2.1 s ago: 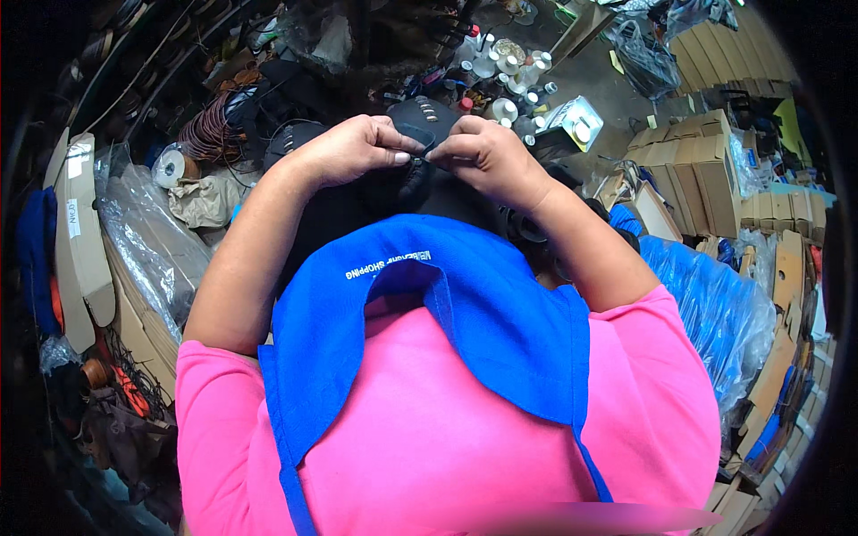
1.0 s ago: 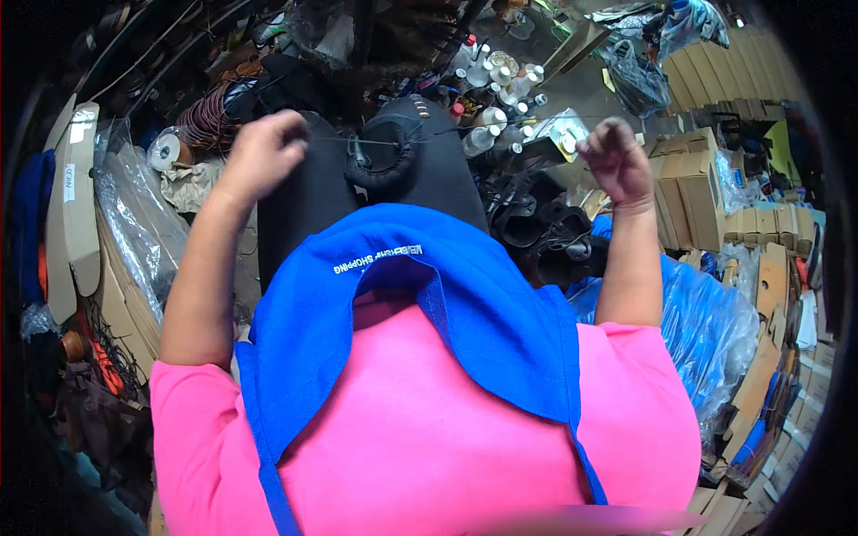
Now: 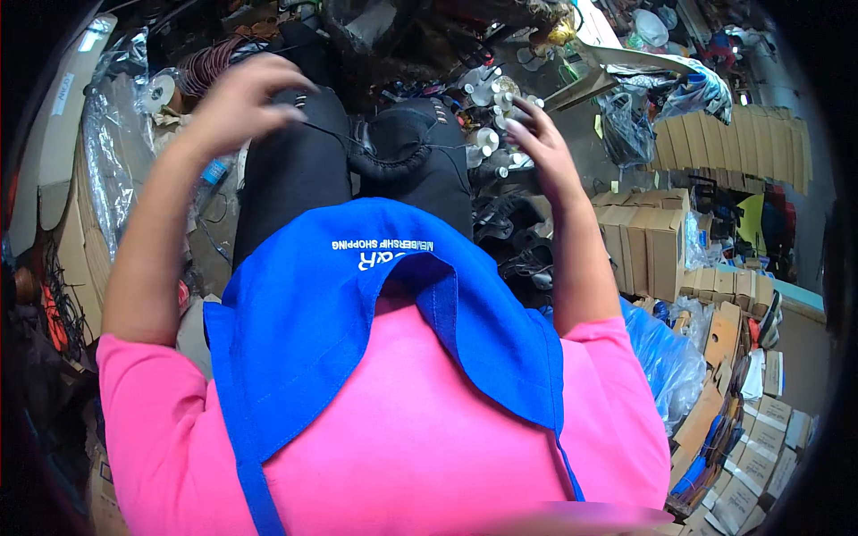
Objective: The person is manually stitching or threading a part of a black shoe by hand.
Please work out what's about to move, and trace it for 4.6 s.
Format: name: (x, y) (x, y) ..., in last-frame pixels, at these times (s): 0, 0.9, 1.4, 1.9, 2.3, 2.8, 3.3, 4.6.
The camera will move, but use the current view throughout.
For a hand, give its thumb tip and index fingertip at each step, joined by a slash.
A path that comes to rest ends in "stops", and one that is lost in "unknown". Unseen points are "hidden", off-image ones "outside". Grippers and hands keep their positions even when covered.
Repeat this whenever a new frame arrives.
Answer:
black shoe: (390, 145) (390, 145) (390, 145) (394, 161) stops
black thread with needles: (395, 150) (368, 160) (403, 156) (426, 158) (421, 154) (415, 157) (402, 155) (395, 158)
left hand: (283, 123)/(296, 86) (292, 146)/(282, 135) (339, 111)/(346, 98) (412, 142)/(420, 138) (410, 148)/(424, 143) (402, 139)/(420, 127) (346, 165)/(378, 151) (360, 171)/(371, 160)
right hand: (504, 127)/(503, 107) (429, 154)/(454, 157) (482, 172)/(474, 156) (455, 165)/(445, 154) (448, 167)/(439, 155) (429, 168)/(427, 158) (437, 189)/(423, 163) (442, 189)/(423, 166)

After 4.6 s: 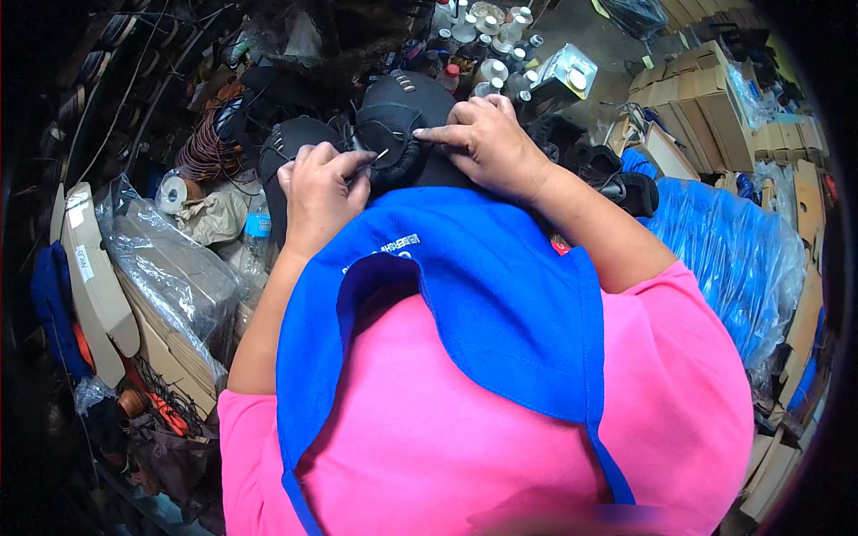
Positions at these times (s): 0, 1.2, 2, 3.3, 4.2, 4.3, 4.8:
black thread with needles: (390, 145) (405, 135) (398, 130) (370, 139) (365, 150) (381, 137) (411, 126)
left hand: (363, 174)/(368, 159) (373, 151)/(387, 133) (371, 147)/(365, 140) (271, 181)/(273, 174) (48, 300)/(46, 293) (91, 237)/(87, 224) (394, 134)/(390, 119)
right hand: (454, 150)/(421, 138) (443, 143)/(417, 134) (429, 126)/(432, 122) (475, 113)/(474, 109) (609, 145)/(610, 136) (569, 148)/(558, 137) (435, 120)/(422, 114)

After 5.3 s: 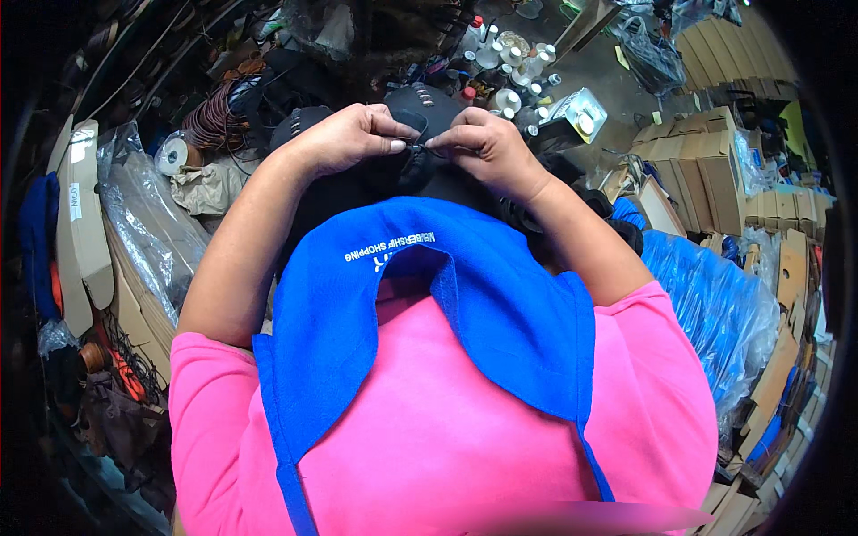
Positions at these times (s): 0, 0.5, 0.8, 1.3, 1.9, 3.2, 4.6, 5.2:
black shoe: (399, 161) (399, 155) (392, 151) (392, 151) (401, 135) (360, 125) (363, 148) (369, 145)
black thread with needles: (418, 146) (418, 144) (393, 149) (395, 144) (401, 149) (401, 149) (412, 129) (389, 128)
left hand: (401, 152)/(415, 140) (399, 137)/(406, 112) (311, 185)/(301, 176) (249, 87)/(248, 127) (370, 185)/(382, 162) (345, 173)/(327, 151) (379, 124)/(374, 118) (372, 128)/(384, 122)
right hand: (451, 157)/(434, 146) (440, 151)/(431, 146) (603, 98)/(588, 104) (541, 176)/(556, 185) (424, 131)/(420, 108) (413, 128)/(430, 134) (439, 128)/(439, 130) (413, 130)/(403, 119)

